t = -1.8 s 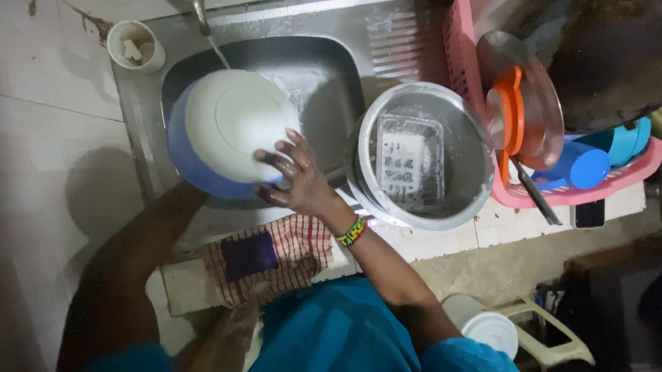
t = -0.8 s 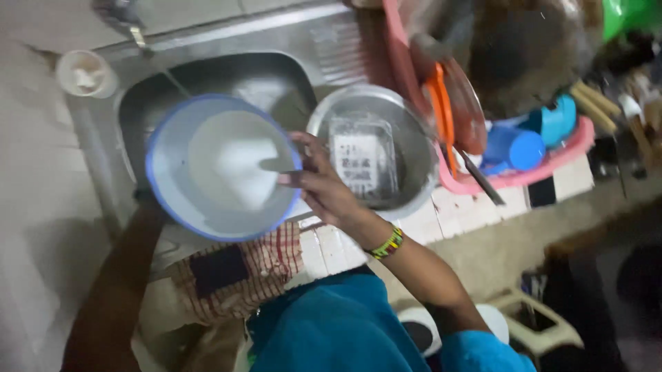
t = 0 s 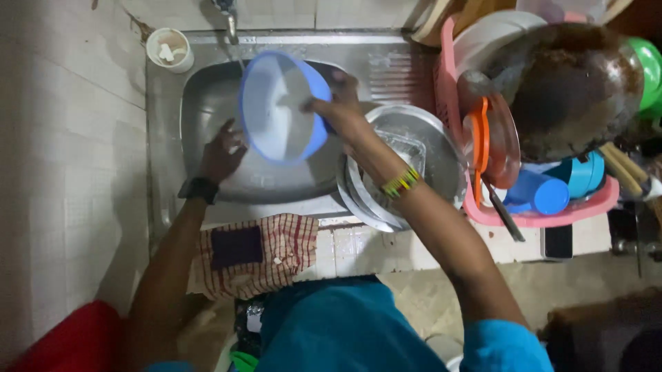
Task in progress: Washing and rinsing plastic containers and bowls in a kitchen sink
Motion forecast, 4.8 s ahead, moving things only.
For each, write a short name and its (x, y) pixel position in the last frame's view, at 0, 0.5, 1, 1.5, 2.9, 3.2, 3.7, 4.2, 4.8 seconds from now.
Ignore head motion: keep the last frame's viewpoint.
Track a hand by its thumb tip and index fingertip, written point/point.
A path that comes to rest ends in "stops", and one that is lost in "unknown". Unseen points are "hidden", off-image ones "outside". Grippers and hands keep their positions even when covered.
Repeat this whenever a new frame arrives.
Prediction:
blue and white plastic bowl: (284, 107) (257, 74) (248, 56) (251, 94) (298, 107) (405, 70) outside outside outside
left hand: (246, 149)/(233, 120) (254, 113)/(260, 93) (240, 108)/(243, 112) (239, 137)/(238, 134) (245, 162)/(256, 134) (312, 143)/(315, 96) (285, 160)/(289, 147) (263, 169)/(266, 158) (258, 174)/(258, 168)
right hand: (301, 102)/(322, 86) (276, 71)/(304, 72) (291, 85)/(293, 79) (265, 92)/(273, 65) (343, 104)/(337, 75) (452, 82)/(445, 46) outside outside outside

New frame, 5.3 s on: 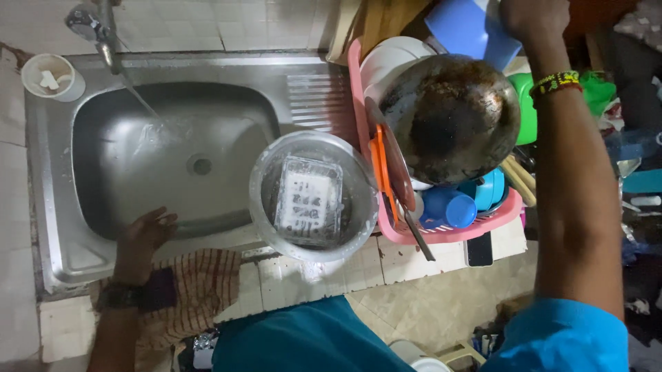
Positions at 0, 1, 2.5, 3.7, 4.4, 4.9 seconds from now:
blue and white plastic bowl: (474, 31) (471, 56) (471, 56) hidden hidden hidden
clear rectangular plastic container: (309, 198) (309, 198) (150, 169) (162, 145) (147, 135) (165, 127)
left hand: (162, 219)/(165, 210) (186, 216)/(189, 210) (126, 181)/(133, 165) (159, 163)/(153, 162) (138, 171)/(110, 141) (163, 153)/(141, 129)

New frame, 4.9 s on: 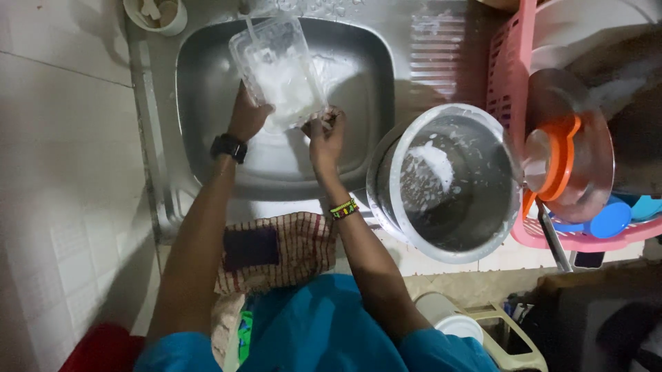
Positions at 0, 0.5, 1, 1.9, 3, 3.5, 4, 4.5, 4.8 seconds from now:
clear rectangular plastic container: (278, 72) (283, 56) (259, 52) (283, 69) (276, 66) (284, 59) (253, 49) (236, 62) (245, 68)
left hand: (273, 103)/(249, 71) (276, 81)/(256, 53) (249, 80)/(220, 60) (278, 105)/(284, 97) (228, 58)/(250, 57) (258, 37)/(259, 29) (229, 56)/(220, 50) (214, 98)/(208, 100) (226, 104)/(220, 99)
right hand: (316, 116)/(322, 110) (321, 103)/(330, 97) (300, 90)/(303, 76) (313, 103)/(316, 95) (299, 125)/(298, 127) (301, 111)/(301, 114) (298, 92)/(301, 86) (279, 69)/(284, 54) (299, 81)/(301, 70)

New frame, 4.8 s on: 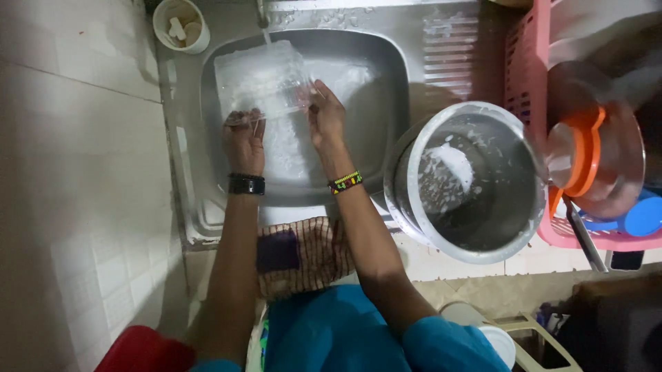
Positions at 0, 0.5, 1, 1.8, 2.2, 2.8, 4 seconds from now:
clear rectangular plastic container: (263, 83) (290, 80) (290, 84) (289, 112) (297, 125) (298, 137) (299, 147)
left hand: (245, 117)/(240, 112) (269, 108)/(261, 100) (264, 113)/(254, 95) (236, 104)/(239, 100) (252, 114)/(252, 110) (262, 128)/(265, 122) (270, 141)/(269, 134)
right hand: (314, 92)/(316, 81) (333, 112)/(337, 98) (332, 116)/(333, 108) (339, 129)/(339, 121) (348, 129)/(344, 123) (325, 134)/(327, 139) (325, 145)/(323, 145)

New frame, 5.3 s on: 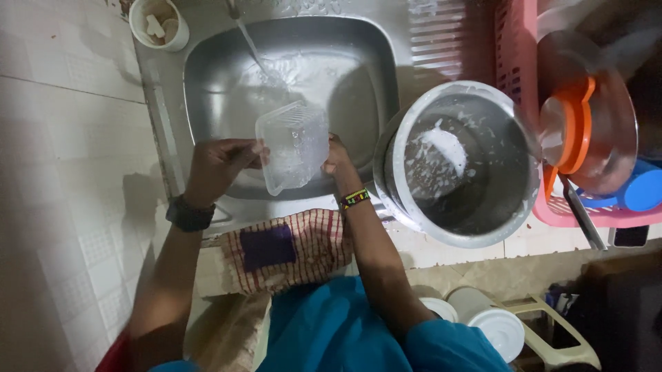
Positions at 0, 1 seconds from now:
left hand: (259, 147)/(262, 142) (253, 143)/(244, 153)

